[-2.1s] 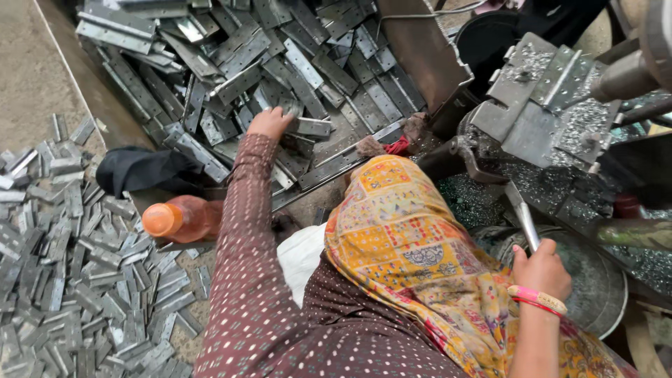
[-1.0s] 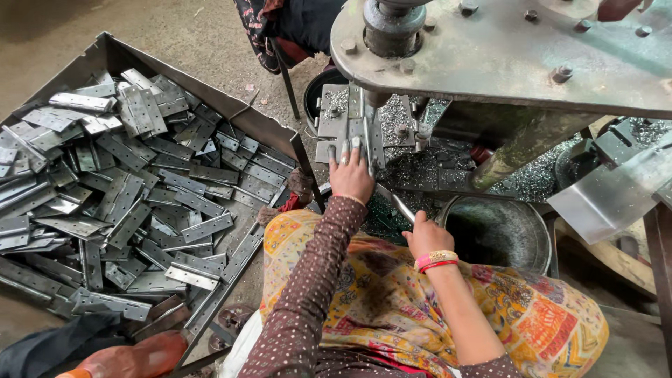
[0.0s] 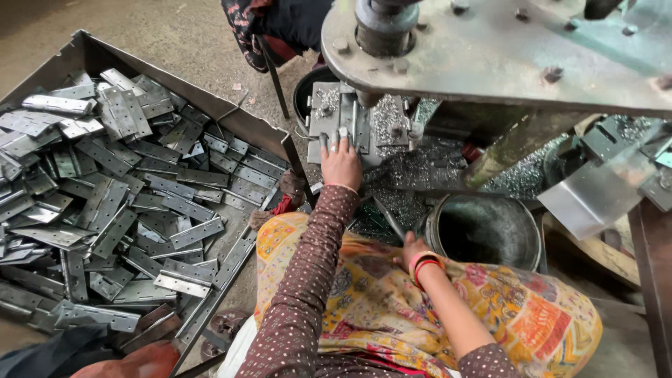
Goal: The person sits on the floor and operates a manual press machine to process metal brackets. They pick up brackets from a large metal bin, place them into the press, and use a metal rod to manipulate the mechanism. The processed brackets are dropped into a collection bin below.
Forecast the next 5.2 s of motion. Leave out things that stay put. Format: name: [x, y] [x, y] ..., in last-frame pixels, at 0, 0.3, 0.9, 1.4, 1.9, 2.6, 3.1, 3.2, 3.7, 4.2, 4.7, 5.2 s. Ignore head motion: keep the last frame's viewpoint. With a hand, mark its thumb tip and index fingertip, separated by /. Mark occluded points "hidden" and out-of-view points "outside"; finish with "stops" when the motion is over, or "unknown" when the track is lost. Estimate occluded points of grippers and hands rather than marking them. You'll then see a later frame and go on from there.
metal press lever rod: [390, 217] [395, 203] [395, 204] [394, 205] [393, 199] [396, 201] [397, 201] [397, 201] [396, 200] [398, 202] [399, 204] [392, 206]
steel hinge bracket: [354, 124] [356, 119] [357, 108] [356, 104] [348, 164] [348, 132] [356, 154] [355, 155] [343, 156] [358, 134] [361, 131] [359, 124]
left hand: [354, 150]/[351, 142] [356, 143]/[353, 136] [355, 135]/[353, 137] [353, 135]/[350, 137] [365, 169]/[361, 167] [333, 145]/[329, 127] [329, 150]/[334, 132] [338, 154]/[336, 134] [330, 166]/[355, 149] [372, 157]/[353, 128] [363, 147]/[356, 134] [357, 148]/[352, 134]
right hand: [398, 252]/[412, 235] [402, 239]/[419, 227] [400, 238]/[418, 225] [401, 240]/[418, 226] [400, 223]/[415, 214] [400, 224]/[416, 217] [400, 224]/[417, 216] [400, 225]/[416, 217] [401, 225]/[417, 218] [401, 226]/[418, 218] [402, 226]/[418, 219] [400, 246]/[414, 229]

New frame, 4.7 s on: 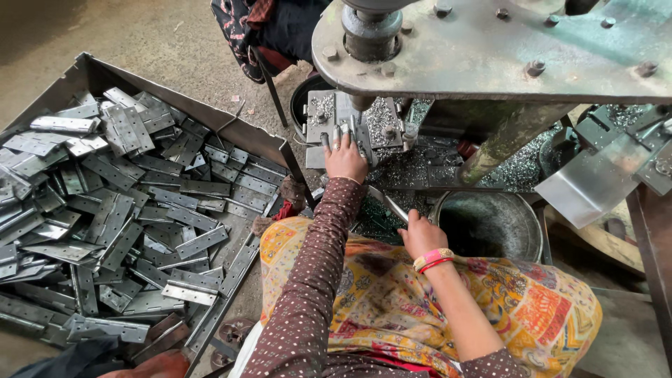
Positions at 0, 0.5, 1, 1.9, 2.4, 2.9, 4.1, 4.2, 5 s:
steel hinge bracket: [355, 136] [352, 130] [350, 124] [349, 109] [347, 105] [347, 105] [347, 105] [350, 104] [353, 96]
steel hinge bracket: [189, 293] [189, 293] [189, 293] [189, 293] [189, 293] [178, 290] [353, 156] [356, 145] [355, 131]
left hand: [357, 152]/[350, 140] [351, 153]/[345, 140] [351, 152]/[346, 145] [349, 142]/[349, 140] [336, 146]/[337, 140] [192, 291]/[181, 290] [360, 180]/[349, 163] [361, 167]/[353, 153] [355, 152]/[351, 145]
right hand: [399, 228]/[414, 221] [399, 248]/[413, 231] [401, 255]/[413, 231] [400, 237]/[417, 221] [403, 250]/[416, 235] [414, 226]/[433, 219] [404, 234]/[421, 224] [405, 235]/[421, 226] [408, 245]/[421, 226]

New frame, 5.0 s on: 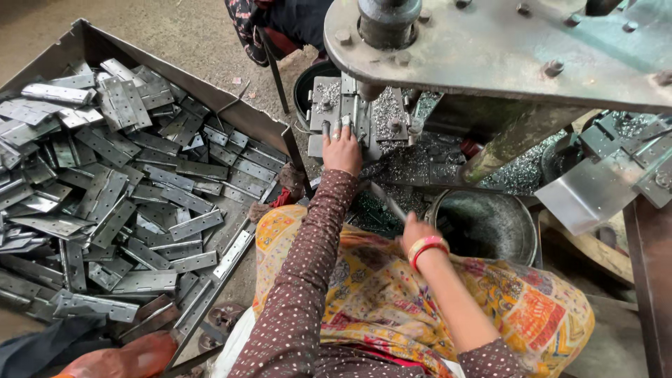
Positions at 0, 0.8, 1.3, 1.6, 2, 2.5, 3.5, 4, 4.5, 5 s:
metal press lever rod: [392, 204] [387, 208] [389, 210] [392, 202] [398, 197] [393, 198] [403, 189] [393, 179] [393, 211] [394, 214]
steel hinge bracket: [355, 120] [354, 104] [354, 97] [352, 100] [374, 160] [333, 130] [357, 139] [357, 138] [359, 128] [359, 129]
left hand: [353, 141]/[350, 134] [353, 139]/[352, 134] [351, 123]/[350, 125] [352, 132]/[350, 132] [365, 179]/[363, 173] [340, 145]/[346, 121] [355, 159]/[350, 147] stops
right hand: [399, 237]/[414, 220] [392, 250]/[409, 230] [397, 247]/[411, 227] [396, 237]/[413, 224] [399, 222]/[415, 214] [396, 220]/[412, 213] [396, 254]/[407, 256] [398, 191]/[412, 189] [402, 246]/[417, 235] [396, 254]/[415, 233]

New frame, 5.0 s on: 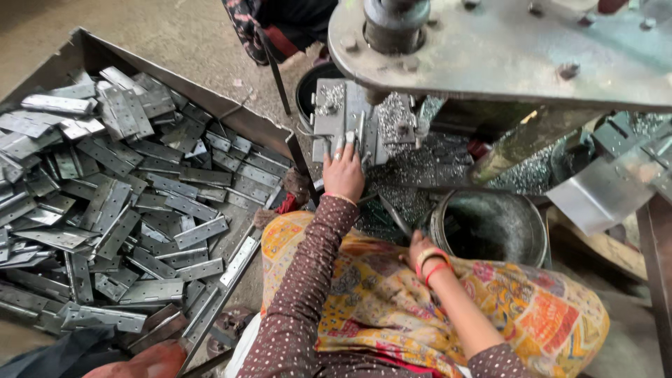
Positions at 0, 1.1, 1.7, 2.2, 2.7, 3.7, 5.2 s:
metal press lever rod: [397, 215] [393, 217] [402, 219] [409, 195] [414, 194] [403, 205] [401, 198]
steel hinge bracket: [361, 132] [359, 113] [357, 96] [357, 96] [357, 96] [357, 96] [359, 88]
steel hinge bracket: [202, 232] [202, 232] [202, 232] [195, 226] [200, 219] [358, 153] [360, 121]
left hand: [355, 163]/[354, 152] [362, 144]/[358, 136] [357, 140]/[357, 141] [207, 216]/[207, 205] [203, 218]/[204, 207] [363, 175]/[345, 152] [358, 149]/[355, 141]
right hand: [400, 256]/[419, 235] [397, 257]/[415, 238] [405, 253]/[420, 238] [414, 224]/[432, 216] [418, 224]/[434, 215] [407, 232]/[421, 223] [411, 233]/[427, 217]

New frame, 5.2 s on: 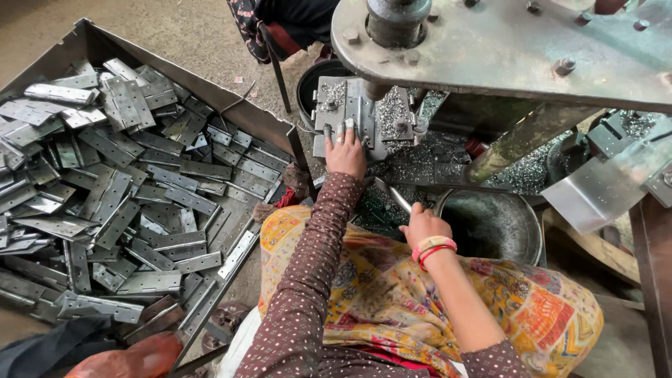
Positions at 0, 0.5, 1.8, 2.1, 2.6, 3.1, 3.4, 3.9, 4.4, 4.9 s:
metal press lever rod: [399, 198] [400, 203] [398, 204] [398, 204] [398, 206] [392, 211] [397, 210] [392, 215] stops
steel hinge bracket: [359, 119] [362, 113] [360, 133] [380, 171] [338, 136] [361, 135] [361, 136] [361, 134] [360, 121] [363, 111]
left hand: [357, 147]/[354, 140] [359, 151]/[358, 143] [361, 171]/[358, 169] [371, 182]/[369, 177] [340, 159]/[334, 139] [358, 166]/[354, 150] [356, 162]/[352, 148] [356, 161]/[354, 145] [357, 154]/[354, 142] [362, 148]/[361, 139]
right hand: [408, 233]/[424, 217] [403, 238]/[421, 223] [401, 227]/[418, 219] [401, 229]/[417, 220] [401, 229]/[417, 222] [405, 243]/[415, 229] [400, 244]/[418, 228] [397, 256]/[414, 233] stops

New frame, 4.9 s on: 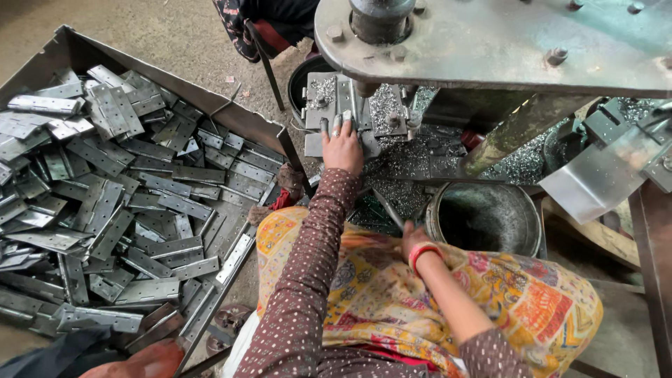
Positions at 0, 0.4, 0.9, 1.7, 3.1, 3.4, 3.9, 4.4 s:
metal press lever rod: [388, 209] [397, 197] [392, 196] [406, 191] [398, 199] [397, 202] [399, 196] [393, 204]
steel hinge bracket: [354, 105] [355, 99] [349, 89] [349, 89] [349, 89] [355, 87] stops
steel hinge bracket: [176, 248] [176, 248] [179, 245] [182, 242] [359, 138] [358, 129] stops
left hand: [355, 142]/[354, 133] [352, 132]/[352, 132] [314, 150]/[312, 134] [178, 237]/[188, 218] [371, 160]/[352, 147] [364, 151]/[355, 140] [359, 155]/[355, 141] [355, 157]/[353, 147]
right hand: [398, 245]/[411, 226] [401, 230]/[419, 215] [402, 233]/[414, 220] [415, 217]/[429, 204] [402, 224]/[416, 214] [404, 232]/[416, 220] [403, 228]/[420, 213] [400, 245]/[416, 225]

